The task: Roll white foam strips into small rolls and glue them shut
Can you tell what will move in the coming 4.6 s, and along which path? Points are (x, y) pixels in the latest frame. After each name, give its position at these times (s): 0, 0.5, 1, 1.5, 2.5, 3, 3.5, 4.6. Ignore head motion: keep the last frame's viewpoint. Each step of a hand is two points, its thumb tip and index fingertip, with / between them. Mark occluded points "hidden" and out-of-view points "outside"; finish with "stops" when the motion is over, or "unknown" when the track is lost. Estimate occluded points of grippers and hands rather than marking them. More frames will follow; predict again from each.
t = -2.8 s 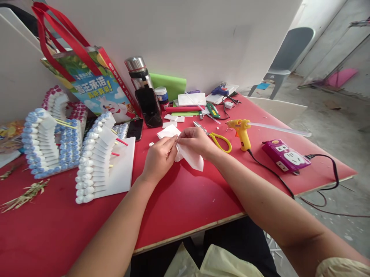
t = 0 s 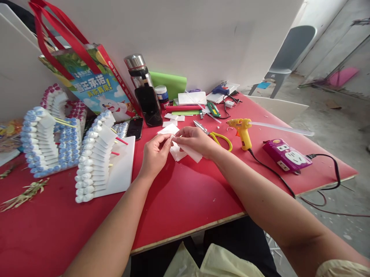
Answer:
white foam strip: (188, 152) (190, 152) (193, 150) (184, 145) (190, 152) (187, 152) (189, 152) (185, 154)
right hand: (171, 140)/(176, 140) (174, 143)/(181, 145) (177, 140)/(180, 141) (179, 140)/(179, 142) (174, 142)/(178, 146) (172, 140)/(177, 143) (178, 141)/(180, 143) (177, 139)/(178, 142)

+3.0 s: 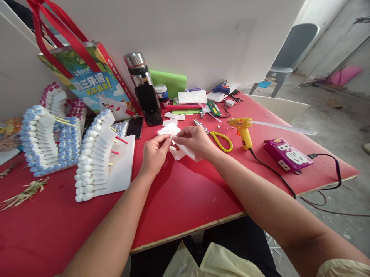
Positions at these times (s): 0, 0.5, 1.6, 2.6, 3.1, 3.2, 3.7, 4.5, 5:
white foam strip: (187, 151) (189, 151) (185, 153) (183, 142) (185, 150) (186, 151) (188, 152) (184, 141) (179, 139)
right hand: (172, 139)/(177, 142) (178, 140)/(180, 143) (177, 139)/(178, 141) (176, 142)/(175, 138) (179, 123)/(170, 140) (178, 127)/(171, 139) (173, 140)/(169, 139) (173, 132)/(175, 138) (172, 142)/(174, 137)

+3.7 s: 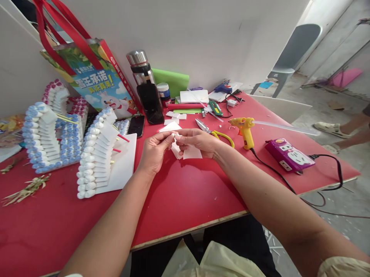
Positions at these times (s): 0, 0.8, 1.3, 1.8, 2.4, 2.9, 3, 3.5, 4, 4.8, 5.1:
white foam strip: (190, 151) (186, 140) (181, 138) (179, 137) (177, 137) (178, 138) (178, 137) (176, 140) (176, 141) (177, 139) (176, 138)
right hand: (176, 138)/(171, 138) (176, 130)/(177, 137) (174, 140)/(176, 135) (177, 138)/(181, 141) (178, 136)/(181, 140) (175, 139)/(182, 142) (176, 139)/(182, 141) (174, 141)/(180, 145) stops

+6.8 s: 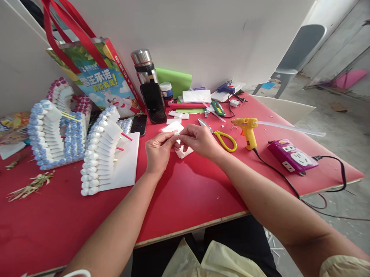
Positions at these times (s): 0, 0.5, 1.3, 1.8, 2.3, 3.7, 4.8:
white foam strip: (178, 136) (179, 139) (179, 136) (179, 136) (186, 141) (176, 138) (180, 138)

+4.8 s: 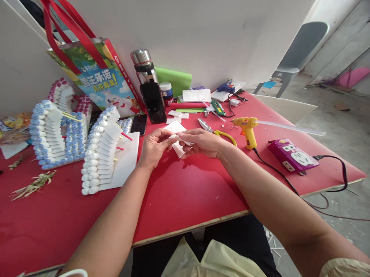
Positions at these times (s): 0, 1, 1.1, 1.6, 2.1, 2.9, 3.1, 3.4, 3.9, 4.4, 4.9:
right hand: (179, 135)/(175, 142) (178, 140)/(179, 143) (178, 138)/(180, 141) (176, 136)/(179, 133) (175, 142)/(177, 140) (179, 140)/(182, 141) (180, 140)/(181, 143) (179, 141)/(180, 143) (182, 122)/(181, 135) (175, 139)/(180, 139) (181, 139)/(182, 140)

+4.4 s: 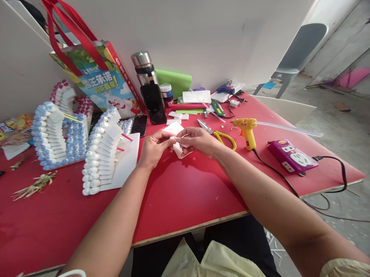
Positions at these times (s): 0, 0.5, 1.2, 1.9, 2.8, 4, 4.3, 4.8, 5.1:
left hand: (177, 140)/(175, 136) (179, 140)/(174, 137) (180, 143)/(177, 138) (182, 141)/(183, 139) (179, 140)/(176, 139) (177, 137)/(175, 137) (177, 137)/(175, 138) (175, 137)/(173, 136) (177, 139)/(177, 138)
right hand: (175, 140)/(180, 140) (181, 140)/(182, 141) (179, 142)/(181, 144) (181, 140)/(183, 141) (177, 139)/(180, 142) (178, 131)/(180, 137) (179, 140)/(181, 140) (184, 123)/(179, 134) (180, 133)/(180, 143)

